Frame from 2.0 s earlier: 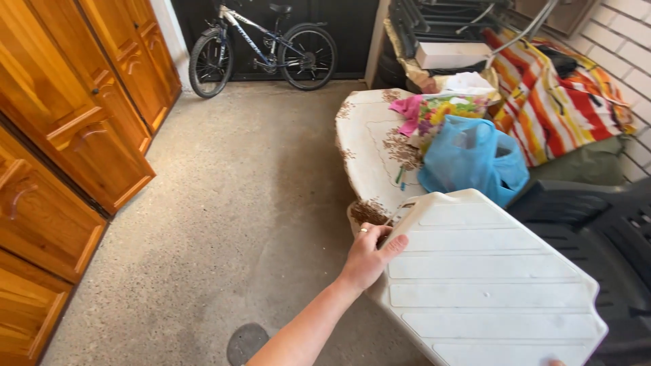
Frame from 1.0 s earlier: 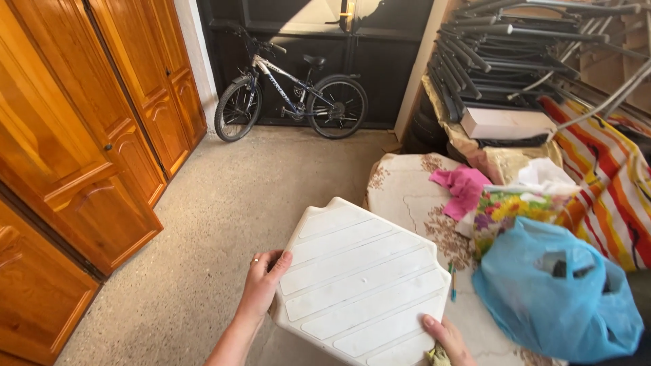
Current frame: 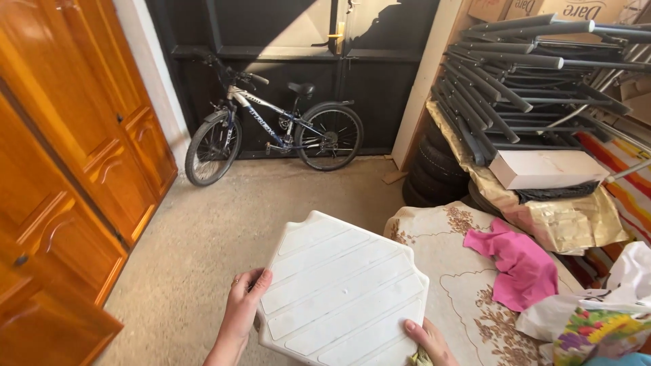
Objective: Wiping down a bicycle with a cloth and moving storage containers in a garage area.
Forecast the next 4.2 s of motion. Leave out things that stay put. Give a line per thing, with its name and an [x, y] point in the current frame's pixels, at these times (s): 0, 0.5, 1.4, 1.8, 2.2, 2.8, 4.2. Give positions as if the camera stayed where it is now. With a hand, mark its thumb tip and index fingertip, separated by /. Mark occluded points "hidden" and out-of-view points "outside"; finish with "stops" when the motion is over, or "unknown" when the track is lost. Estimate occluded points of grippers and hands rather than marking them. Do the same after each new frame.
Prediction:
white plastic step stool: [344, 291] [317, 225] [329, 144] [360, 140] [377, 143] [381, 159] [422, 213]
green cleaning cloth: [420, 359] [373, 286] [365, 174] [385, 175] [390, 169] hidden [421, 235]
left hand: [267, 272]/[269, 270] [257, 202]/[260, 204] [288, 136]/[286, 143] [329, 123]/[329, 130] [356, 127]/[354, 133] [367, 143]/[361, 153] [415, 197]/[409, 201]
right hand: [406, 318]/[393, 310] [367, 250]/[361, 252] [360, 153]/[357, 163] [386, 154]/[384, 165] [392, 155]/[394, 167] [390, 169]/[393, 186] [435, 229]/[434, 239]

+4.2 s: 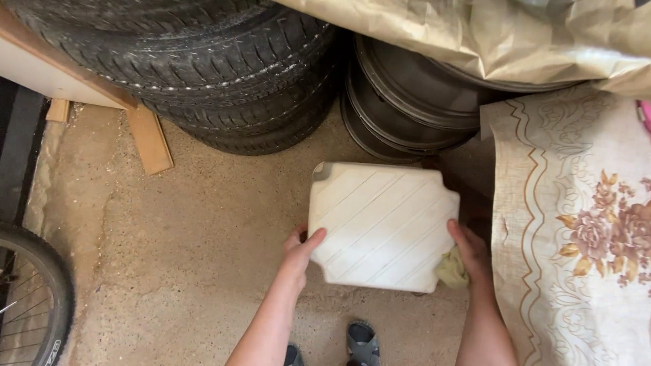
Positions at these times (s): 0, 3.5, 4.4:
white plastic step stool: [384, 226] [484, 343] hidden
green cleaning cloth: [452, 269] hidden outside
left hand: [331, 228]/[310, 223] outside outside

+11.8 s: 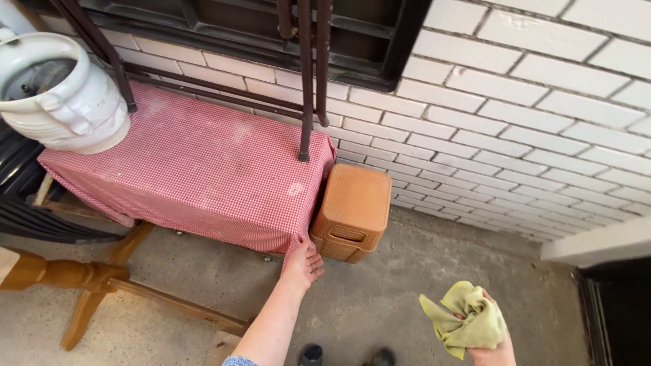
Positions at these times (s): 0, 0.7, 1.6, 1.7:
green cleaning cloth: [465, 318] [391, 195] [377, 180] [377, 179]
left hand: [309, 237]/[315, 251] [343, 226]/[348, 241] [350, 215]/[346, 226] [350, 215]/[347, 230]
right hand: [477, 315]/[471, 310] [378, 181]/[378, 180] [348, 166]/[363, 172] [349, 165]/[365, 170]

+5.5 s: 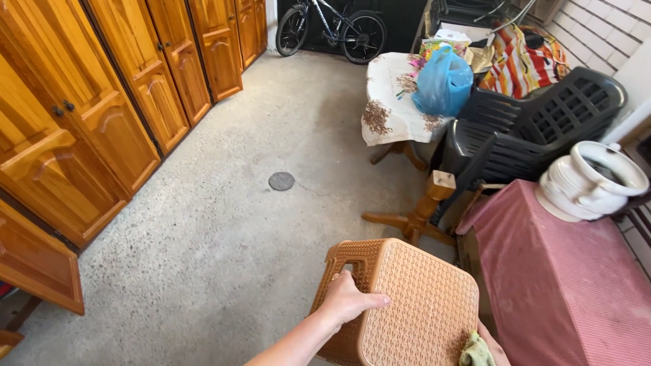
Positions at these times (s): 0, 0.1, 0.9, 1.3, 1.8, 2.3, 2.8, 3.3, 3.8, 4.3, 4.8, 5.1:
green cleaning cloth: [475, 352] [460, 338] [360, 219] [356, 171] [347, 130] [334, 100] [328, 78] [337, 59] [346, 41] [347, 34] [344, 24] [349, 22]
tan woven-pattern plastic stool: [405, 303] [390, 291] [307, 198] [310, 151] [308, 117] [301, 84] [300, 65] [312, 46] [324, 30] [326, 22] [327, 11] [332, 9]
left hand: [389, 301]/[357, 283] [373, 287]/[344, 270] [283, 185]/[266, 182] [289, 133]/[276, 135] [292, 102]/[273, 107] [286, 67]/[277, 74] [288, 51]/[272, 57] [300, 32]/[292, 39] [315, 20]/[307, 26] [317, 11]/[313, 15] outside/[314, 4] outside/[320, 2]
right hand: [460, 347]/[469, 304] [448, 328]/[454, 293] [354, 194]/[351, 187] [349, 155]/[346, 152] [342, 115]/[339, 115] [331, 86]/[329, 87] [328, 62]/[326, 68] [336, 45]/[334, 49] [345, 26]/[343, 32] [347, 22]/[345, 26] [346, 13]/[346, 16] [351, 12]/[350, 16]

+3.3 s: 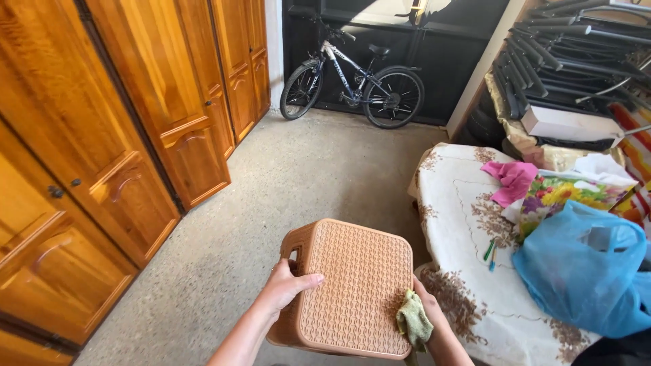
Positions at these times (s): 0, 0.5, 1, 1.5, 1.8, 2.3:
green cleaning cloth: [414, 319] [425, 241] [412, 187] [398, 148] [404, 137] [424, 109]
tan woven-pattern plastic stool: [349, 287] [374, 215] [370, 164] [365, 124] [372, 114] [398, 92]
left hand: [322, 277]/[300, 261] [354, 203]/[335, 199] [354, 149]/[342, 149] [351, 108]/[342, 110] [360, 97]/[351, 100] [387, 78]/[378, 82]
right hand: [410, 281]/[400, 270] [423, 206]/[413, 205] [412, 161]/[404, 164] [401, 128]/[399, 129] [407, 119]/[403, 121] [429, 91]/[424, 96]

